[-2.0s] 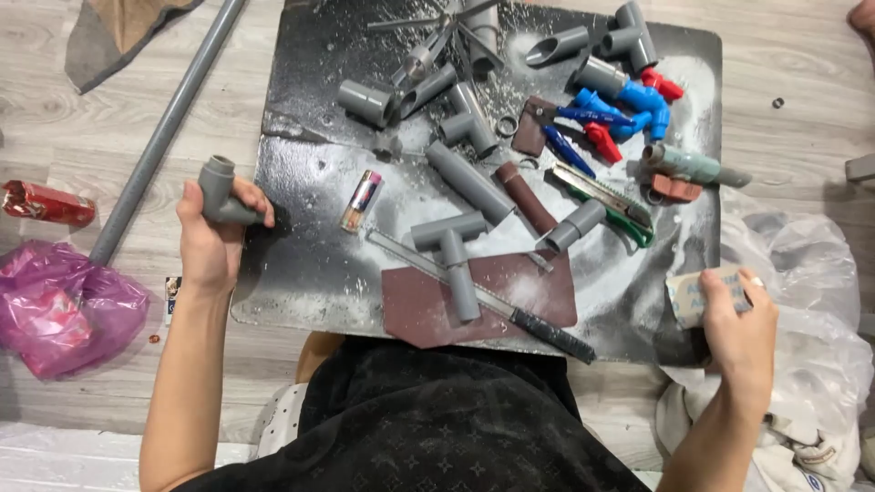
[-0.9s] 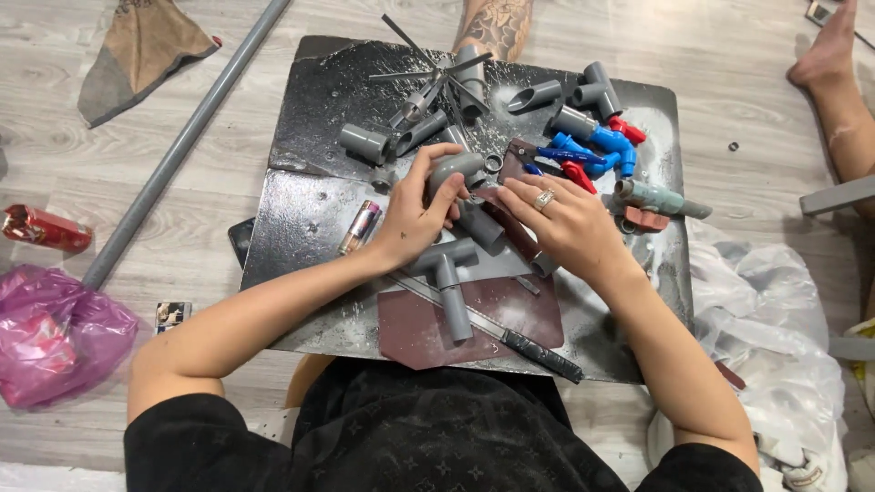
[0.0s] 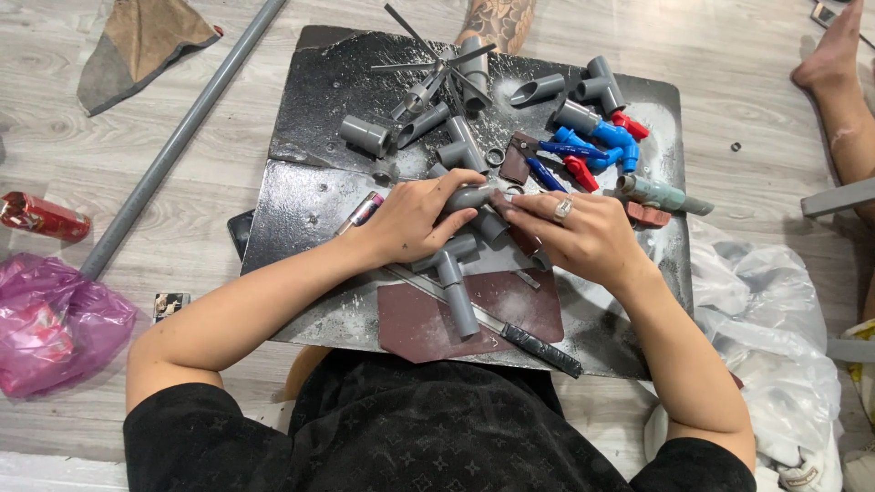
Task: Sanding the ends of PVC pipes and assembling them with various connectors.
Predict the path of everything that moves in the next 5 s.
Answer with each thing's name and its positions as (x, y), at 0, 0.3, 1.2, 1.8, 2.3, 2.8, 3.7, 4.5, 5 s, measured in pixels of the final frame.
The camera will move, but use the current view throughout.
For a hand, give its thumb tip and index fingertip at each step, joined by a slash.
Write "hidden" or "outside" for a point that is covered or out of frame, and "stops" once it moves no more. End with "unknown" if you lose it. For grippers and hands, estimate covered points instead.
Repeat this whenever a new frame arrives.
gray PVC elbow fitting: (462, 200) (462, 199) (472, 218) (475, 213) (482, 233) stops
small maroon sandpaper piece with printed back: (513, 209) (518, 218) (516, 213) (524, 230) (515, 259) (513, 263) (497, 278) (517, 257) (527, 250)
left hand: (471, 210)/(481, 181) (473, 212)/(480, 183) (479, 232)/(489, 201) (481, 231)/(490, 202) (468, 223)/(496, 217) (473, 220)/(497, 219) (475, 222)/(497, 220) (469, 215)/(491, 212) (467, 218)/(489, 222)
right hand: (534, 218)/(509, 221) (544, 215)/(509, 208) (519, 219)/(519, 213) (527, 216)/(521, 217) (502, 259)/(515, 250) (511, 264)/(520, 254) (506, 273)/(515, 263) (519, 254)/(542, 242) (517, 258)/(547, 235)

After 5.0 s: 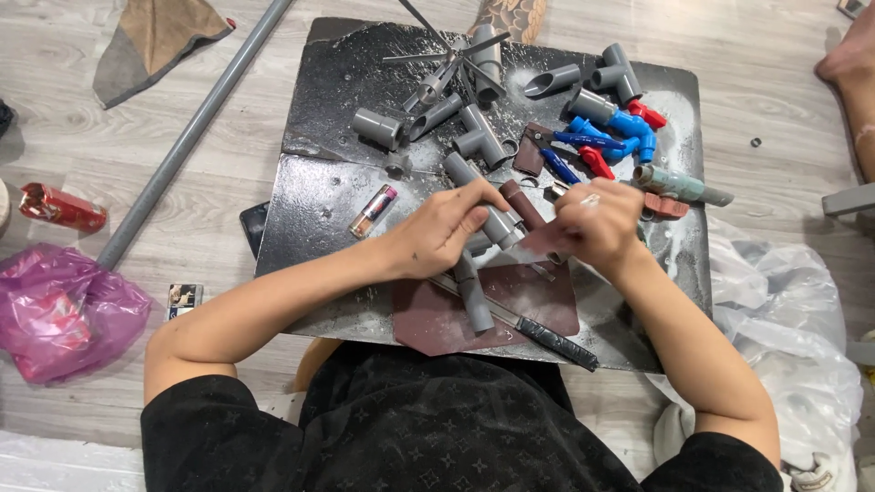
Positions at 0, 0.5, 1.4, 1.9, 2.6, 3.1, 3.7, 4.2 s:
gray PVC elbow fitting: (498, 225) (501, 236) (498, 229) (501, 230) (497, 231) (497, 232) (491, 207) (481, 214)
small maroon sandpaper piece with printed back: (541, 242) (527, 272) (539, 252) (539, 254) (507, 271) (511, 270) (545, 214) (540, 190)
left hand: (480, 209)/(503, 213) (489, 220)/(513, 221) (483, 210)/(505, 208) (486, 213)/(508, 211) (487, 215)/(508, 215) (486, 216)/(508, 214) (491, 217)/(499, 193) (495, 221)/(502, 189)
right hand: (531, 249)/(562, 227) (530, 279)/(540, 256) (541, 253)/(556, 237) (528, 254)/(552, 236) (518, 272)/(524, 252) (497, 268)/(519, 254) (515, 210)/(552, 202) (532, 200)/(553, 173)

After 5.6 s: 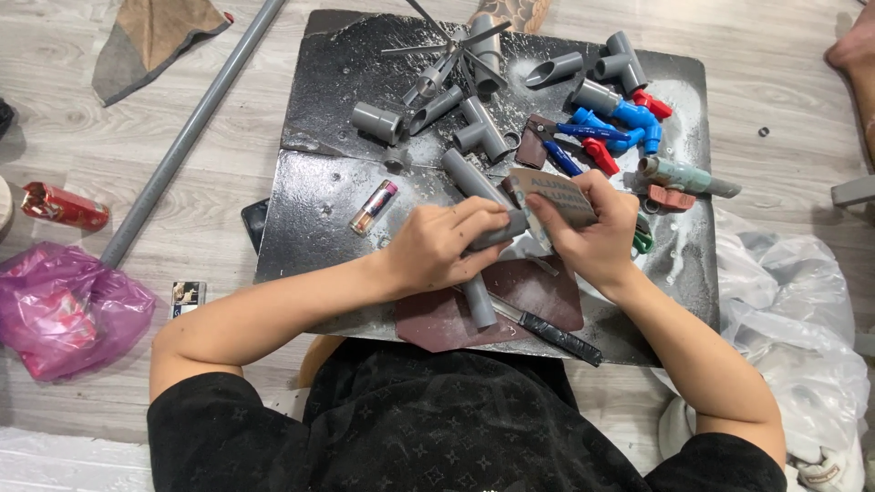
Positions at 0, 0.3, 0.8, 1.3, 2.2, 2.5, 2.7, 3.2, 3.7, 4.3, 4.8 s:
gray PVC elbow fitting: (495, 231) (494, 231) (497, 235) (491, 238) (487, 231) (486, 230) (478, 216) (479, 223) (477, 215) (484, 234) (477, 214)
small maroon sandpaper piece with printed back: (554, 198) (551, 202) (547, 203) (545, 204) (540, 206) stops
left hand: (502, 241)/(502, 225) (502, 244)/(503, 226) (500, 248)/(503, 230) (497, 251)/(501, 232) (496, 242)/(499, 227) (496, 241)/(497, 224) (491, 226)/(488, 206) (493, 227)/(486, 213) (490, 221)/(486, 205) (500, 241)/(497, 224) (490, 222)/(490, 206)
right hand: (531, 194)/(562, 202) (531, 195)/(558, 201) (530, 198)/(555, 203) (528, 197)/(550, 201) (523, 198)/(542, 204) (519, 197)/(535, 203) (522, 199)/(533, 203) (517, 205)/(537, 201) (520, 202)/(540, 197) (524, 204)/(537, 200) (524, 198)/(530, 195)

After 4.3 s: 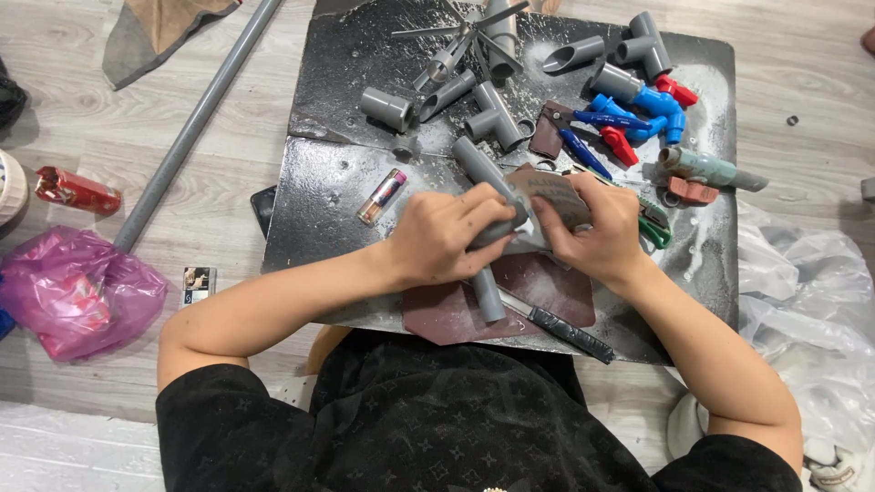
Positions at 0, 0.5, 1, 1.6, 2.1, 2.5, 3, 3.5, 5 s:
gray PVC elbow fitting: (495, 228) (488, 207) (491, 216) (491, 215) (491, 209) (488, 206) (509, 237) (491, 199) (496, 205)
small maroon sandpaper piece with printed back: (552, 195) (548, 196) (546, 198) (546, 198) (548, 193) (547, 198) (554, 191) (553, 196) (557, 219)
left hand: (511, 235)/(509, 218) (501, 215)/(501, 198) (503, 224)/(503, 207) (508, 222)/(508, 204) (503, 216)/(503, 200) (508, 212)/(503, 192) (524, 245)/(522, 227) (509, 204)/(506, 183) (511, 210)/(508, 190)
right hand: (537, 197)/(552, 193) (537, 191)/(544, 187) (536, 191)/(542, 187) (535, 191)/(542, 187) (540, 188)/(545, 183) (538, 190)/(542, 186) (561, 172)/(559, 170) (543, 192)/(560, 198) (545, 200)/(543, 200)

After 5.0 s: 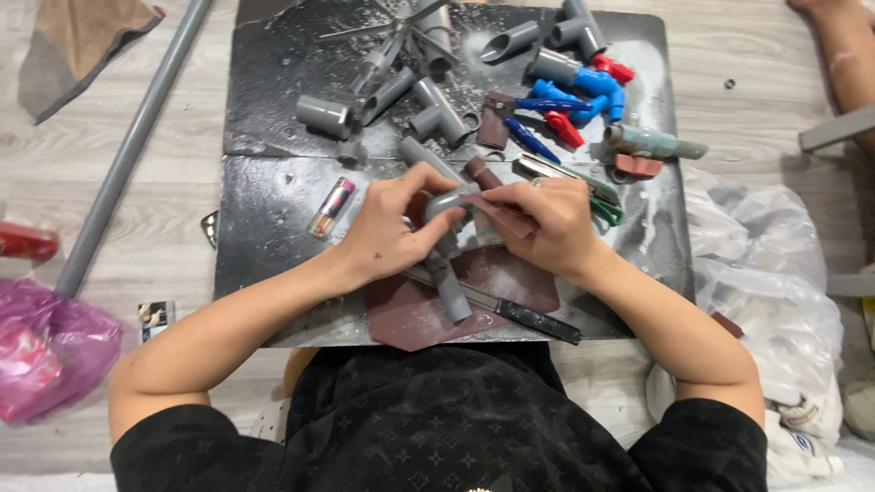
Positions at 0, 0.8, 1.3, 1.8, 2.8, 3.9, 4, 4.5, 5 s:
gray PVC elbow fitting: (442, 208) (423, 192) (432, 208) (430, 211) (418, 190) (425, 212) (425, 212) (421, 201) (428, 217)
small maroon sandpaper piece with printed back: (503, 216) (513, 215) (499, 210) (498, 211) (497, 207) (492, 223) (491, 222) (483, 231) (488, 231)
left hand: (458, 211)/(452, 191) (438, 198)/(432, 174) (449, 210)/(446, 191) (450, 212)/(447, 192) (433, 189)/(432, 171) (443, 204)/(443, 195) (443, 204)/(442, 196) (440, 193)/(440, 184) (450, 207)/(451, 201)
right hand: (488, 198)/(487, 198) (487, 202)/(485, 201) (479, 201)/(495, 210) (480, 206)/(493, 209) (487, 202)/(495, 210) (475, 200)/(475, 201) (473, 201)/(474, 199) (475, 209)/(472, 210) (477, 207)/(472, 206)

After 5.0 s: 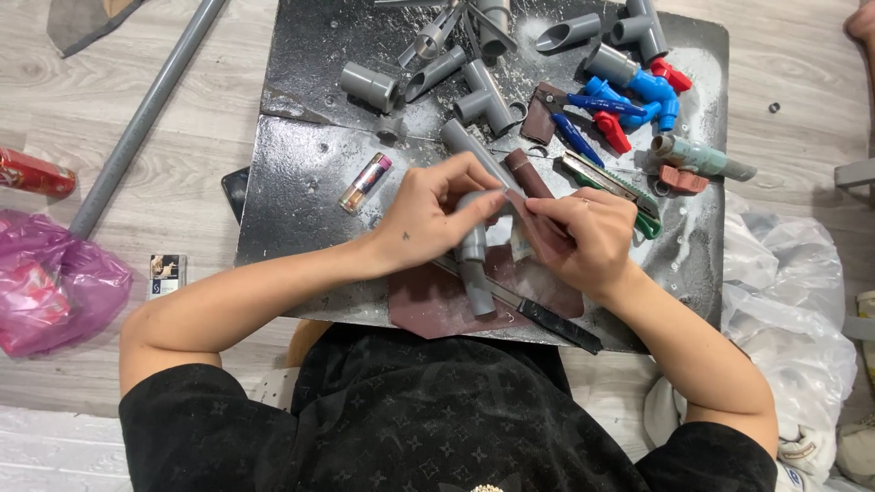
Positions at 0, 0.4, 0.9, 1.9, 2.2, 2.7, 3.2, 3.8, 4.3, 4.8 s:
gray PVC elbow fitting: (476, 205) (470, 199) (474, 195) (470, 179) (475, 194) (473, 185) (474, 184) (478, 189) (480, 204) (479, 184)
small maroon sandpaper piece with printed back: (539, 228) (535, 230) (535, 231) (547, 220) (545, 222) (547, 224) (548, 220) (554, 221) (541, 237) (558, 227)
left hand: (501, 198)/(502, 192) (494, 190)/(495, 183) (493, 190)/(493, 182) (487, 177)/(487, 161) (497, 193)/(493, 176) (492, 189)/(490, 169) (496, 187)/(493, 164) (507, 194)/(504, 170) (505, 201)/(504, 186) (502, 184)/(498, 168)

